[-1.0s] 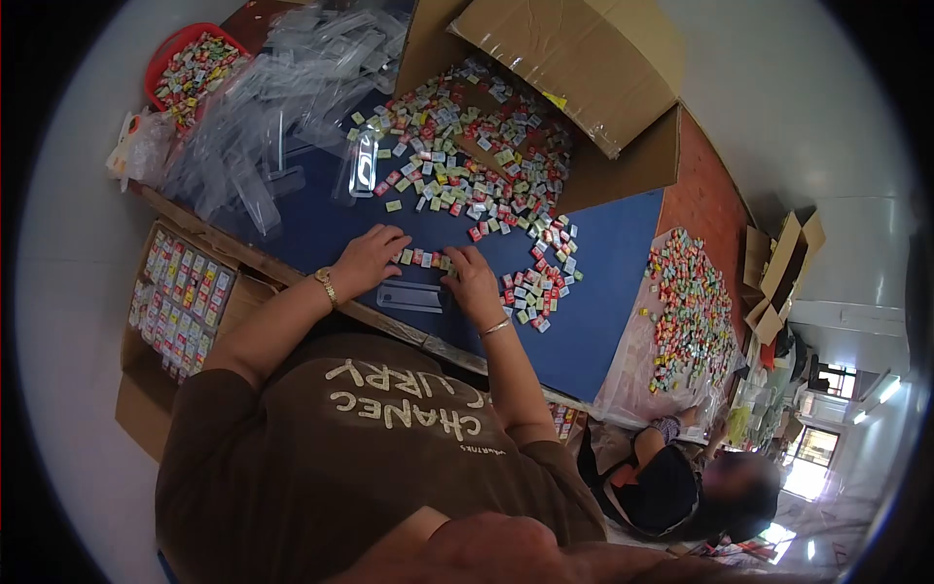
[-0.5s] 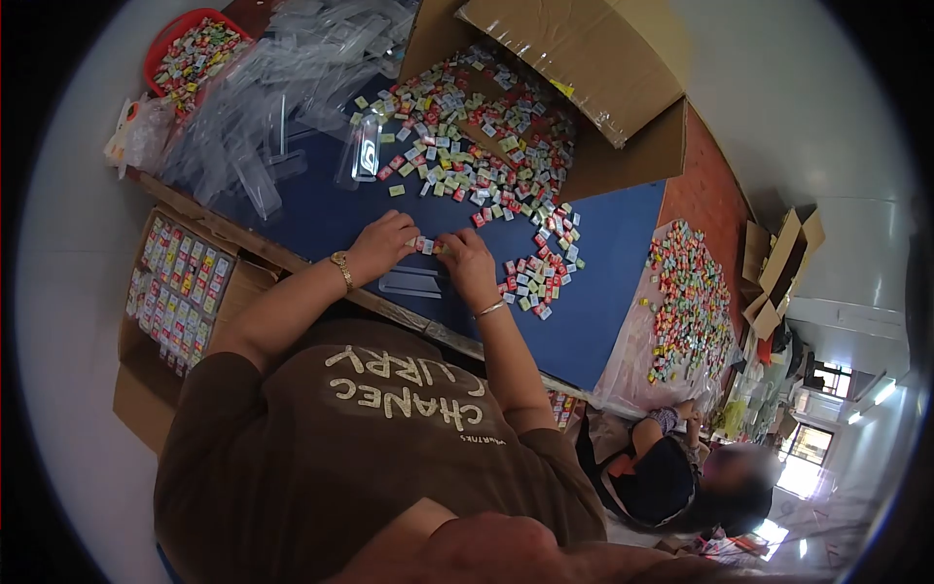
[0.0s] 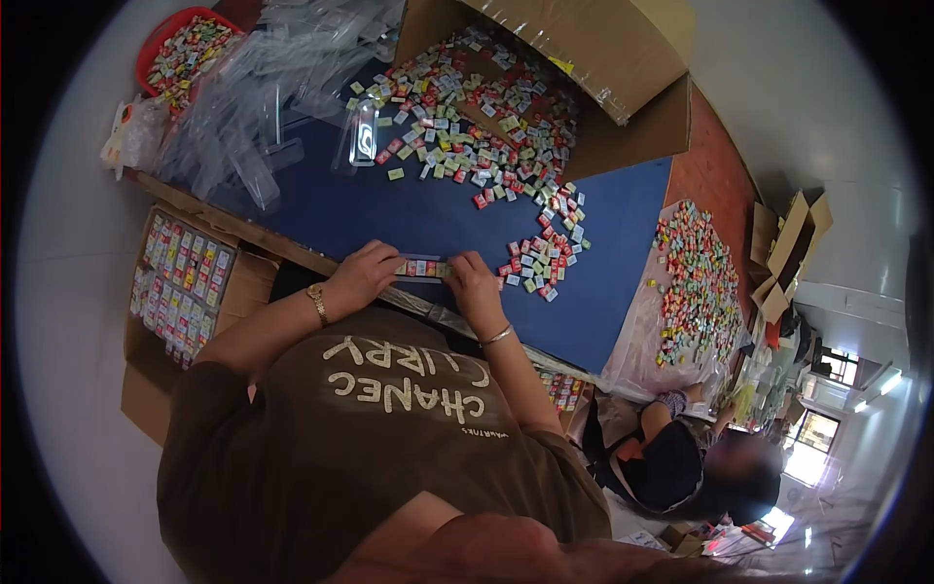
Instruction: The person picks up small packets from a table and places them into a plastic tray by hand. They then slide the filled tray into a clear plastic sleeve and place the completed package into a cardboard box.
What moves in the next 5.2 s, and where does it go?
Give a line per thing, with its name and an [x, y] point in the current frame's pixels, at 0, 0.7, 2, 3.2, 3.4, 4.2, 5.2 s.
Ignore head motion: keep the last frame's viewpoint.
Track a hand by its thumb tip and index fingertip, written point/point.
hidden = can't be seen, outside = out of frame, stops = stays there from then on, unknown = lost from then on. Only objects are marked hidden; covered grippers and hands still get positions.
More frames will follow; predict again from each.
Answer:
clear plastic tray: [363, 136] [363, 136] [408, 227] stops
left hand: [392, 281]/[400, 265] [367, 208]/[366, 187] [394, 237]/[403, 226] [392, 161]/[397, 147] [394, 180]/[398, 164] [392, 193]/[401, 176] [415, 206]/[426, 187]
right hand: [445, 278]/[448, 263] [435, 264]/[439, 248] [448, 204]/[455, 194] [459, 208]/[463, 193] [455, 208]/[466, 196] [463, 212]/[474, 199] [445, 212]/[451, 190]

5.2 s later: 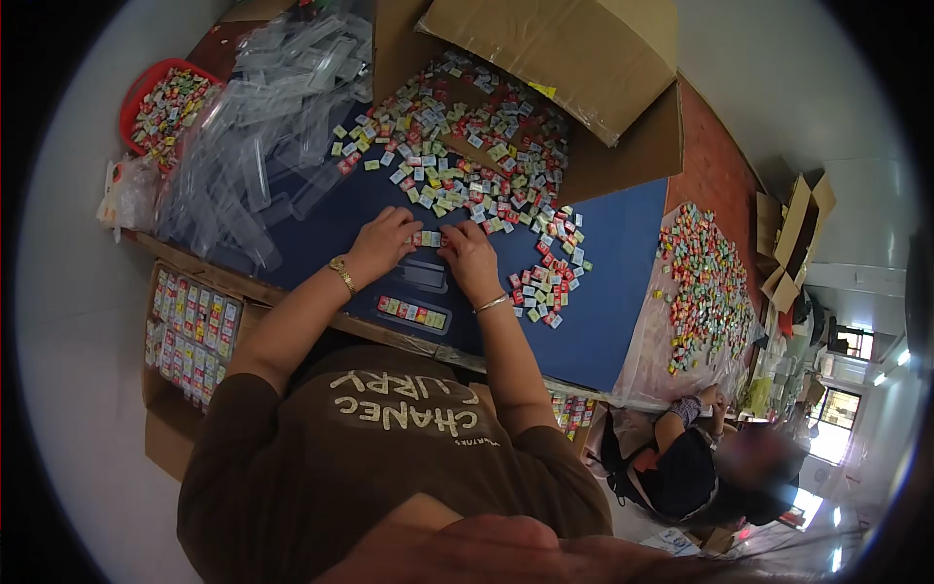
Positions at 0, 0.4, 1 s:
row of small colorful packets: [426, 238] [415, 268] [406, 275]
left hand: [411, 249]/[419, 229] [397, 276]/[407, 258] [383, 281]/[388, 258]
right hand: [441, 251]/[445, 229] [431, 280]/[431, 260] [431, 291]/[435, 273]

